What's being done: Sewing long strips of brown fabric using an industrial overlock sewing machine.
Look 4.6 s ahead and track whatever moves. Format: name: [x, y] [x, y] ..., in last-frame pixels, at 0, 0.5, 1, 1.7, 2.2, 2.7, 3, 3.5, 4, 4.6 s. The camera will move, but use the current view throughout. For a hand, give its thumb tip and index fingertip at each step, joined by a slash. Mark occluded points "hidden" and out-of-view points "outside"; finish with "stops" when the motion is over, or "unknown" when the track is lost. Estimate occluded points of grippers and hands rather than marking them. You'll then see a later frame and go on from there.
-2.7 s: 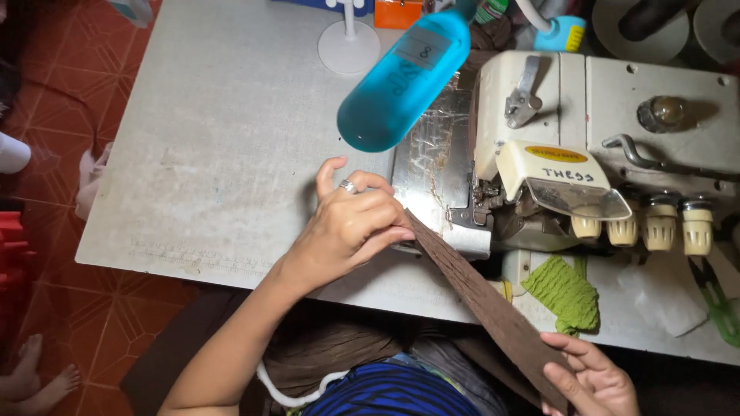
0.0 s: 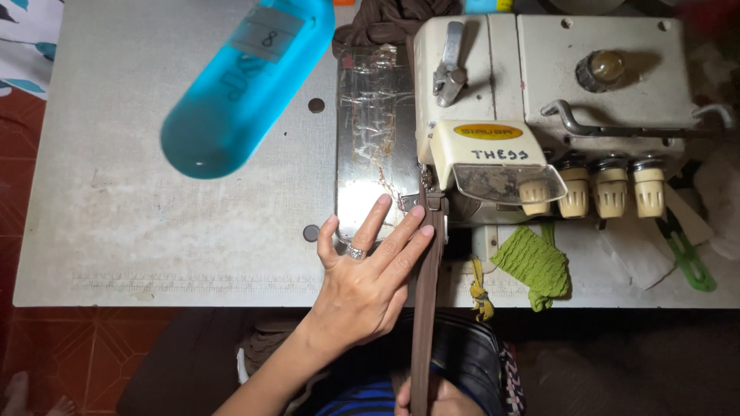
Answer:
long brown fabric strip: [424, 312] [428, 305] [429, 298] [429, 285] [433, 271] [434, 233] [435, 219] hidden hidden hidden
left hand: [394, 277]/[429, 228] [396, 280]/[430, 231] [393, 282]/[431, 236] [393, 283]/[430, 237] [406, 277]/[431, 244] [413, 269]/[430, 241] [403, 268]/[431, 229] [434, 280]/[465, 229] [321, 325]/[303, 339] [379, 386]/[369, 394]
right hand: [410, 413]/[403, 401] [407, 412]/[407, 403] [404, 412]/[410, 398] [411, 385]/[406, 367] [428, 317]/[414, 301] [435, 261]/[424, 265] [439, 264]/[426, 262] [446, 295]/[437, 306] [390, 352]/[383, 356] outside/[346, 353]

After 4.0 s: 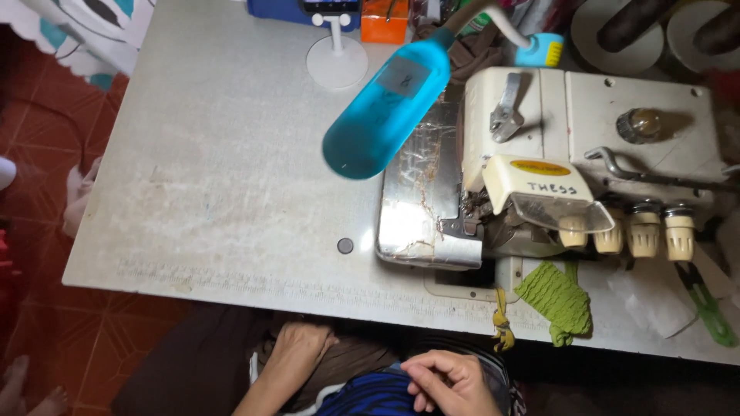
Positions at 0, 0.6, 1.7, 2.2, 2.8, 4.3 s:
long brown fabric strip: hidden [403, 324] [435, 296] [472, 354] [459, 327] [485, 318]
left hand: [336, 338]/[317, 349] [414, 388]/[404, 396] [368, 236]/[343, 163] [458, 395]/[468, 404] [477, 302]/[467, 297] [409, 251]/[413, 249]
right hand: [409, 368]/[400, 371] outside/[367, 364] [480, 357]/[471, 346] [469, 345]/[462, 375] [459, 330]/[470, 291] [554, 397]/[548, 369]

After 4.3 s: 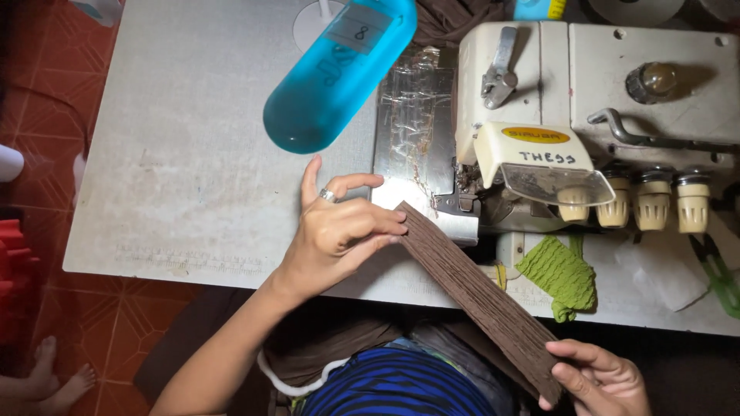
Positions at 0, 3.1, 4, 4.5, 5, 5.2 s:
long brown fabric strip: [481, 298] [459, 294] [457, 295] [456, 297] [455, 290] [456, 287]
left hand: [398, 233]/[402, 230] [429, 271]/[461, 235] [419, 280]/[463, 248] stops
right hand: [552, 374]/[548, 347] [440, 381]/[439, 381] unknown

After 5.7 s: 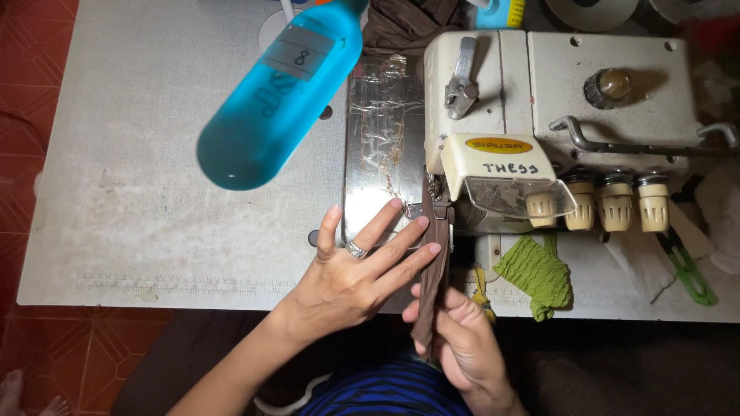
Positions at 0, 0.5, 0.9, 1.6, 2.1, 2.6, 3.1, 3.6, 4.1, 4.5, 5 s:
long brown fabric strip: [434, 268] [440, 229] [439, 201] hidden hidden hidden hidden hidden hidden hidden hidden
long brown fabric strip: hidden hidden hidden hidden [348, 324] [373, 300] [457, 322] [432, 284] [467, 281] [466, 299] [454, 301]
left hand: [409, 276]/[437, 245] [408, 269]/[434, 242] [431, 269]/[453, 211] [311, 325]/[295, 324] [337, 366]/[323, 366] [297, 263]/[316, 212] [448, 368]/[478, 374] [407, 194]/[422, 179] [387, 252]/[381, 226] [357, 237]/[371, 239] [372, 220]/[376, 216]
right hand: [427, 307]/[413, 291] [441, 263]/[429, 280] [452, 290]/[438, 288] [405, 342]/[394, 337] [367, 364]/[349, 354] [446, 375]/[422, 361] [428, 358]/[430, 317] [446, 347]/[451, 304] [552, 351]/[550, 325] [546, 358]/[540, 332] [512, 375]/[497, 322]

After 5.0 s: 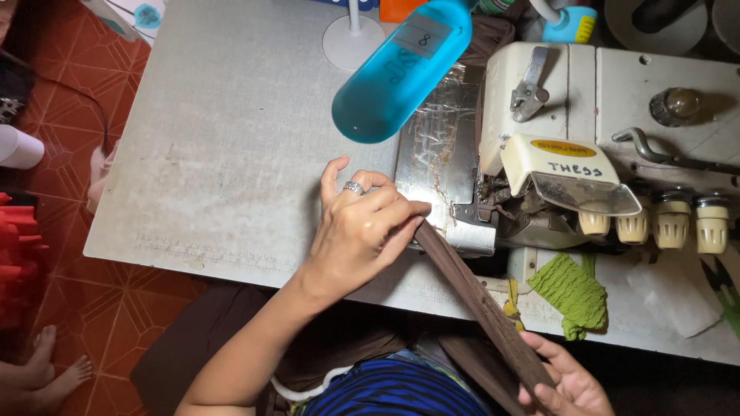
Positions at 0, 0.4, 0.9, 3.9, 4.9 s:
long brown fabric strip: [483, 306] [448, 316] [432, 340] [476, 308] [469, 295]
left hand: [418, 215]/[422, 211] [410, 210]/[406, 224] [429, 278]/[458, 237] [440, 264]/[489, 246] [434, 258]/[486, 246]
right hand: [533, 390]/[522, 337] [463, 401]/[450, 382] [421, 406]/[409, 390] unknown

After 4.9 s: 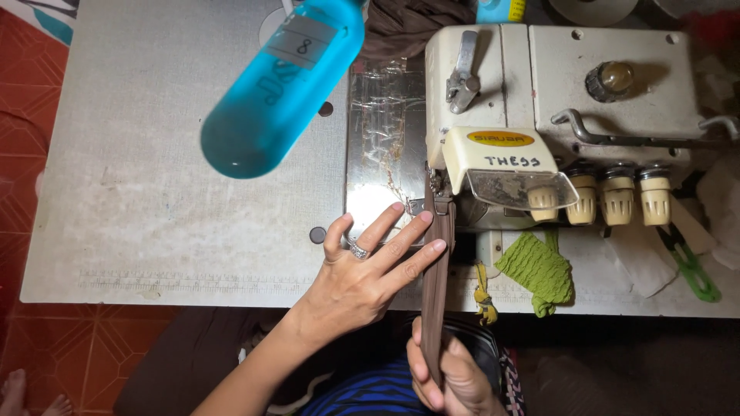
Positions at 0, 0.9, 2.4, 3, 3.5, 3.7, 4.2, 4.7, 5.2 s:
long brown fabric strip: [435, 289] [444, 222] hidden hidden hidden hidden hidden hidden hidden
long brown fabric strip: hidden hidden hidden hidden [342, 323] [359, 354] [370, 309] [412, 336] [436, 293]
left hand: [392, 259]/[442, 240] [420, 265]/[445, 230] [290, 309]/[277, 331] [289, 319]/[287, 317] [335, 401]/[327, 391] [324, 319]/[333, 295] [341, 279]/[348, 228] [400, 336]/[429, 349] [379, 222]/[385, 225]
right hand: [437, 350]/[417, 341] [435, 267]/[415, 286] [363, 362]/[355, 359] [352, 380]/[339, 357] outside/[330, 349] [386, 379]/[375, 378] [426, 358]/[414, 321] [413, 333]/[394, 329] [451, 309]/[469, 300]

